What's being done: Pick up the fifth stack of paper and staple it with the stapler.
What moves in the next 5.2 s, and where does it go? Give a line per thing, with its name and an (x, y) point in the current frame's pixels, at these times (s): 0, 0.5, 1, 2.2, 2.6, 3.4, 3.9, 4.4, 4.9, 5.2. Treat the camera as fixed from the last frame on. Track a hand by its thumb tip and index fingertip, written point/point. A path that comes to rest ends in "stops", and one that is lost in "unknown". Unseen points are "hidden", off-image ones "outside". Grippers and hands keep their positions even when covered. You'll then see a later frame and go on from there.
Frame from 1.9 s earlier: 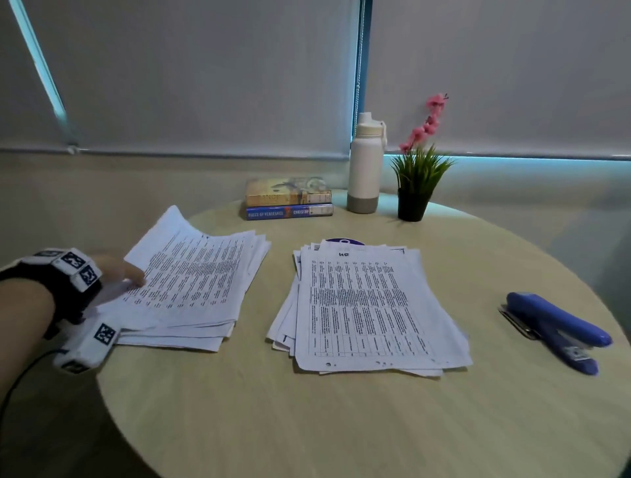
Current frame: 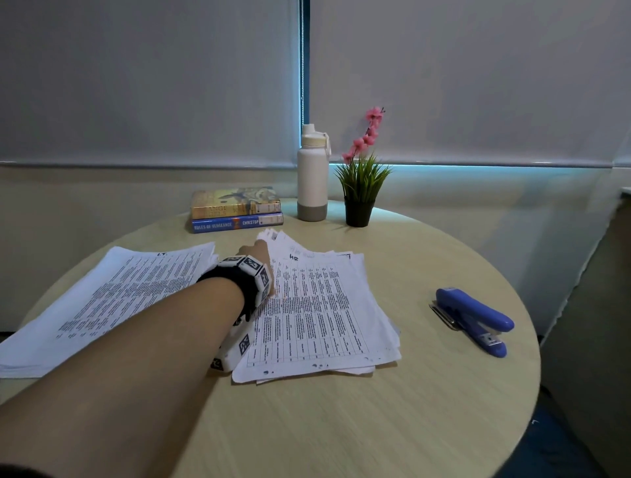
blue stapler: (473, 320) (473, 320) (473, 320) (468, 317) (444, 206) (371, 195) (404, 201) (455, 242) (430, 238) (420, 223)
paper stack marked HR: hidden hidden hidden (331, 286) (352, 282) (371, 295) (367, 303) (359, 296) (368, 324) (381, 330)

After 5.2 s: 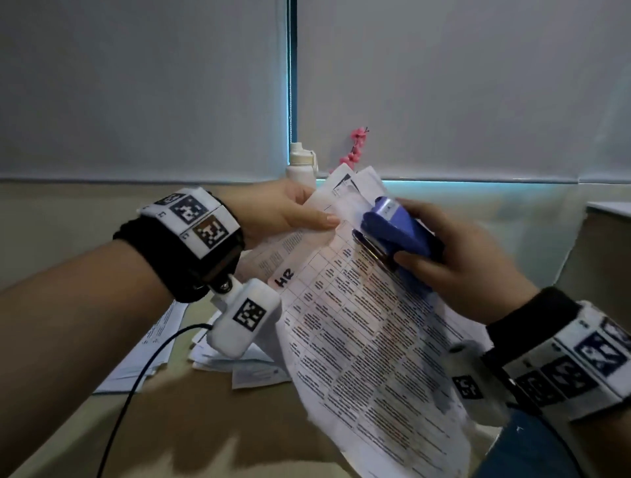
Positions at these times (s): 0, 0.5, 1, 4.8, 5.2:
blue stapler: (399, 239) (387, 227) (380, 228) (539, 311) (446, 318)
paper stack marked HR: (365, 340) (370, 343) (374, 343) (296, 341) (302, 327)
left hand: (335, 228)/(344, 231) (351, 220)/(352, 223) (343, 248)/(344, 238) (226, 312)/(237, 302) (223, 296)/(237, 290)
right hand: (401, 257)/(387, 207) (390, 245)/(382, 191) (378, 249)/(377, 200) (544, 311)/(541, 270) (445, 313)/(442, 295)

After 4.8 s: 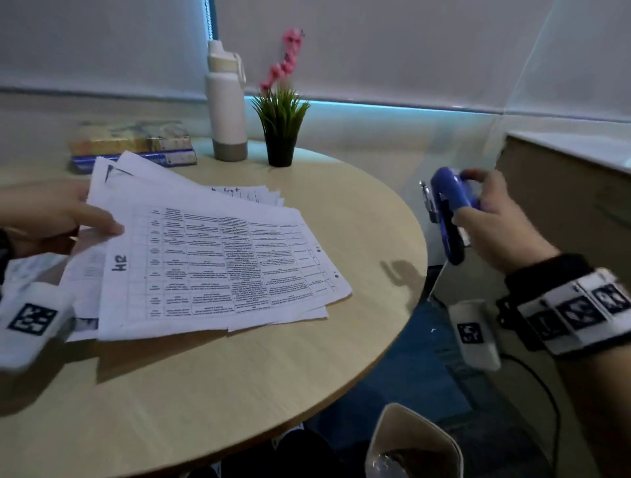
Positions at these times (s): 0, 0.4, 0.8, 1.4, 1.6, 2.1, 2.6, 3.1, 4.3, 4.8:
blue stapler: (449, 212) (372, 233) (374, 229) (383, 217) stops
paper stack marked HR: (217, 261) (221, 247) (249, 213) (265, 138) (278, 174) (284, 154) (296, 155) (301, 179) stops
left hand: (126, 234)/(138, 221) (116, 215)/(134, 207) (152, 138)/(166, 121) (210, 122)/(207, 102) (227, 103)/(225, 88) (231, 9)/outside (224, 7)/outside (245, 18)/outside (196, 25)/(237, 42) (219, 14)/(246, 27)
right hand: (452, 212)/(455, 174) (371, 228)/(370, 212) (294, 162)/(296, 131) (336, 140)/(324, 138) (349, 129)/(340, 104) (366, 8)/outside (376, 53)/(416, 7) (399, 42)/(401, 16) (411, 55)/(423, 13) (275, 20)/(275, 37)

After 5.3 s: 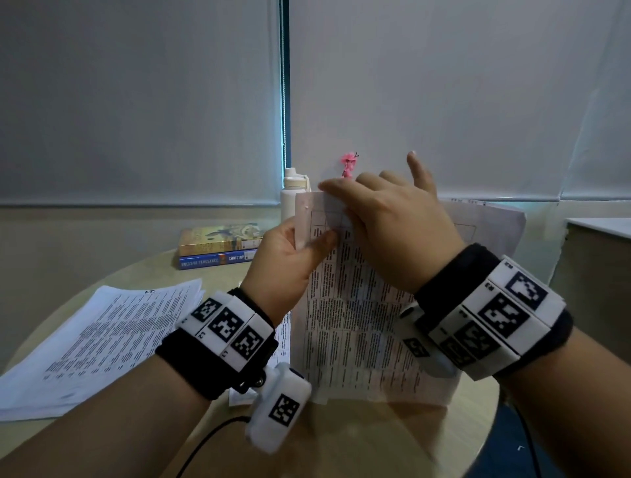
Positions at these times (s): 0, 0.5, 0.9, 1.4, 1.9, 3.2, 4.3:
blue stapler: (451, 343) (451, 343) (451, 343) (451, 343) (435, 331) (358, 225) (401, 236)
paper stack marked HR: (380, 304) (378, 299) (379, 300) (370, 299) (272, 351) (333, 382) (305, 358)
left hand: (334, 231)/(339, 222) (329, 229)/(330, 223) (330, 223)/(323, 195) (316, 208)/(313, 192) (246, 247)/(246, 235) (343, 269)/(320, 263) (282, 277)/(284, 266)
right hand: (352, 207)/(325, 186) (444, 206)/(505, 132) (456, 262)/(436, 244) (439, 246)/(421, 241) (413, 317)/(440, 325) (340, 190)/(348, 201) (385, 219)/(392, 228)

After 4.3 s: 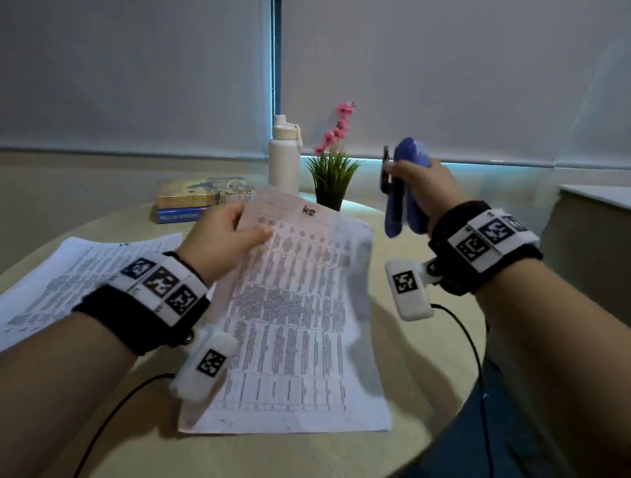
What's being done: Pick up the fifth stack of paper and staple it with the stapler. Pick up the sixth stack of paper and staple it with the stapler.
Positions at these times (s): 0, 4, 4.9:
blue stapler: (405, 185) (433, 290) (433, 290)
paper stack marked HR: (294, 313) (12, 265) (12, 265)

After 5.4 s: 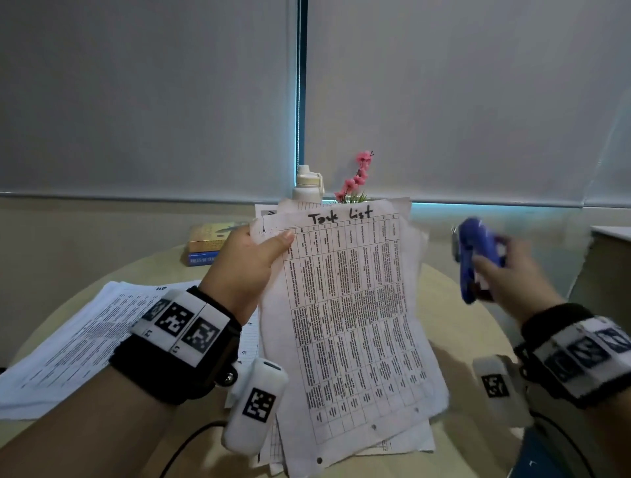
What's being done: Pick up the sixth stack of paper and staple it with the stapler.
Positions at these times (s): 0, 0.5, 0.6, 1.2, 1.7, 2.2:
blue stapler: (476, 258) (355, 251) (352, 250) (340, 241) (350, 241) (441, 273)
paper stack marked Task List: (350, 330) (361, 333) (359, 334) (359, 330) (369, 344) (352, 300)
left hand: (290, 234)/(303, 229) (311, 237)/(325, 229) (313, 237)/(327, 230) (318, 243)/(332, 238) (329, 263)/(342, 253) (288, 246)/(304, 237)
right hand: (469, 257)/(477, 237) (356, 274)/(346, 203) (354, 271)/(344, 200) (343, 255)/(342, 188) (347, 240)/(354, 183) (435, 267)/(417, 248)

